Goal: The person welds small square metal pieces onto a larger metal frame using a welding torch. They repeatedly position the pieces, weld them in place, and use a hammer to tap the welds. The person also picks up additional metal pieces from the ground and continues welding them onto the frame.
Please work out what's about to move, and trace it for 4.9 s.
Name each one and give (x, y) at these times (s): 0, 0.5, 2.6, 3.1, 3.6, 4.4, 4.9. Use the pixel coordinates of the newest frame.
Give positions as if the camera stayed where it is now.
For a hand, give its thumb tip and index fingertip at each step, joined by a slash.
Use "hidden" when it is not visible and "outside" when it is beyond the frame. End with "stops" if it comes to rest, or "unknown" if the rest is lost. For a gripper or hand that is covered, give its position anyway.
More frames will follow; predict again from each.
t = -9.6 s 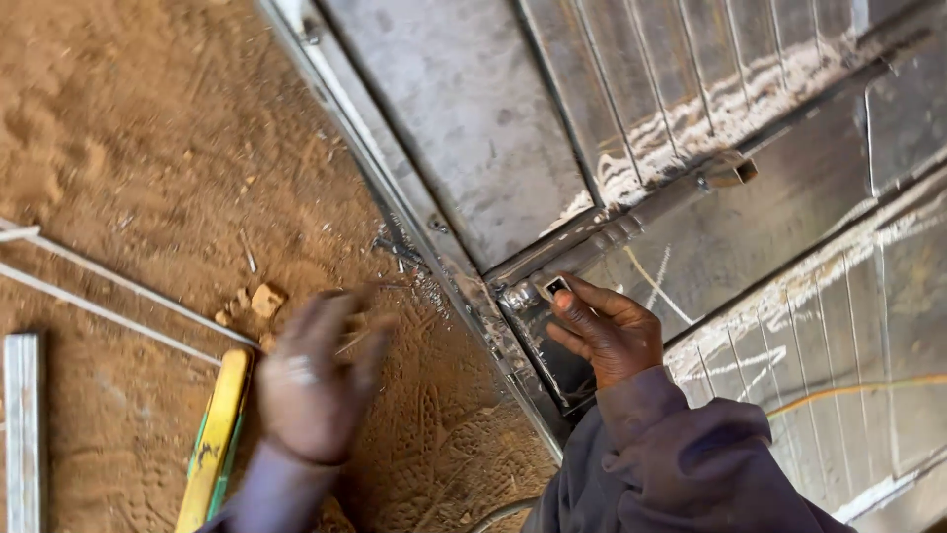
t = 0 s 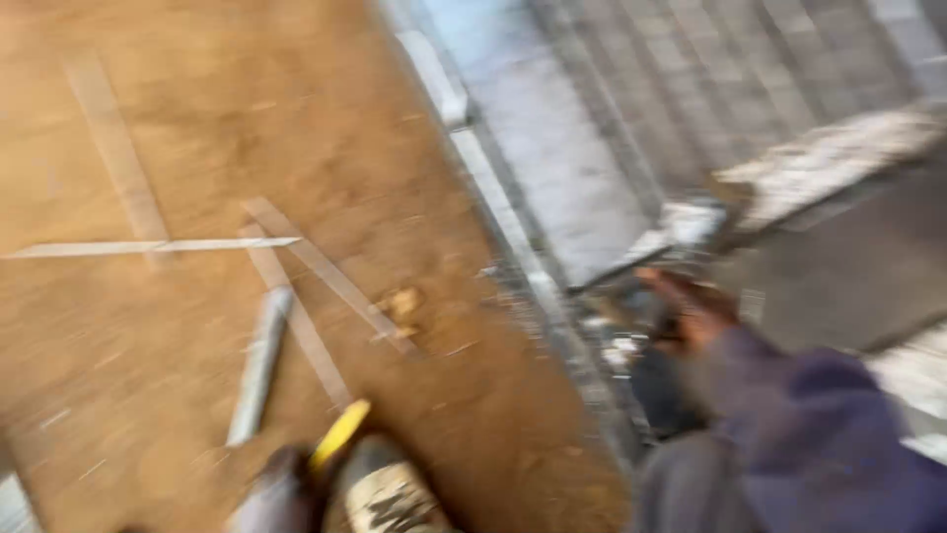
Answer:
metal door handle with two square posts: (666, 281) (670, 284) (719, 256) (728, 284) (727, 284) (720, 309) (698, 295)
short square metal tube: (260, 366) (251, 351) hidden hidden (469, 322) (458, 356) (490, 340)
left hand: (333, 456)/(306, 475) (267, 389)/(240, 396) unknown
right hand: (639, 273)/(646, 288) (626, 280)/(630, 313) (720, 237)/(690, 273) (757, 255)/(724, 274) (762, 279)/(730, 283) (683, 301)/(653, 318) (648, 292)/(635, 301)

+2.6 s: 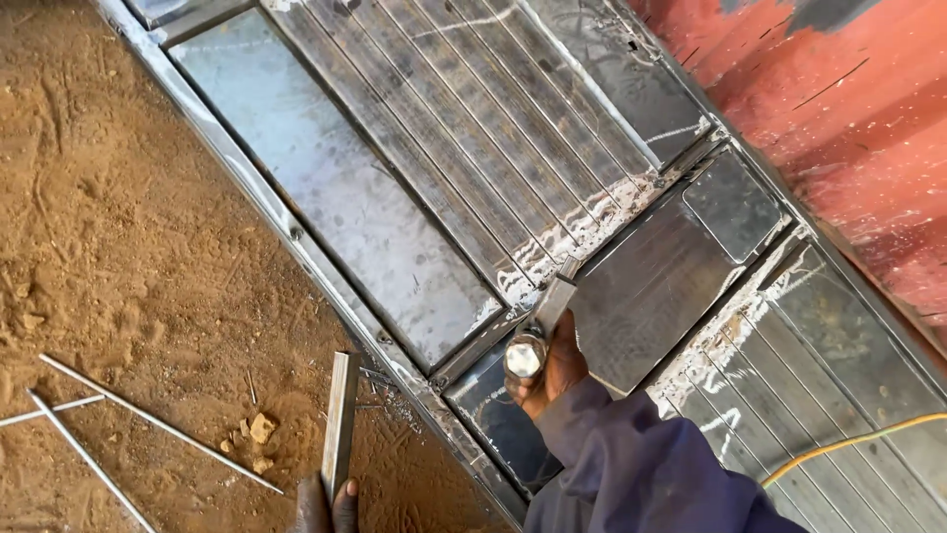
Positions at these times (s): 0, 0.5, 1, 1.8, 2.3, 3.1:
metal door handle with two square posts: (545, 317) (561, 337) (562, 336) (562, 359) (544, 350) (545, 426)
short square metal tube: hidden hidden (346, 430) (345, 469) (363, 447) (352, 482)
right hand: (541, 301)/(527, 336) (574, 308)/(557, 328) (584, 327)/(565, 334) (531, 360)/(515, 379) (503, 358)/(498, 367) (506, 425)/(514, 395)

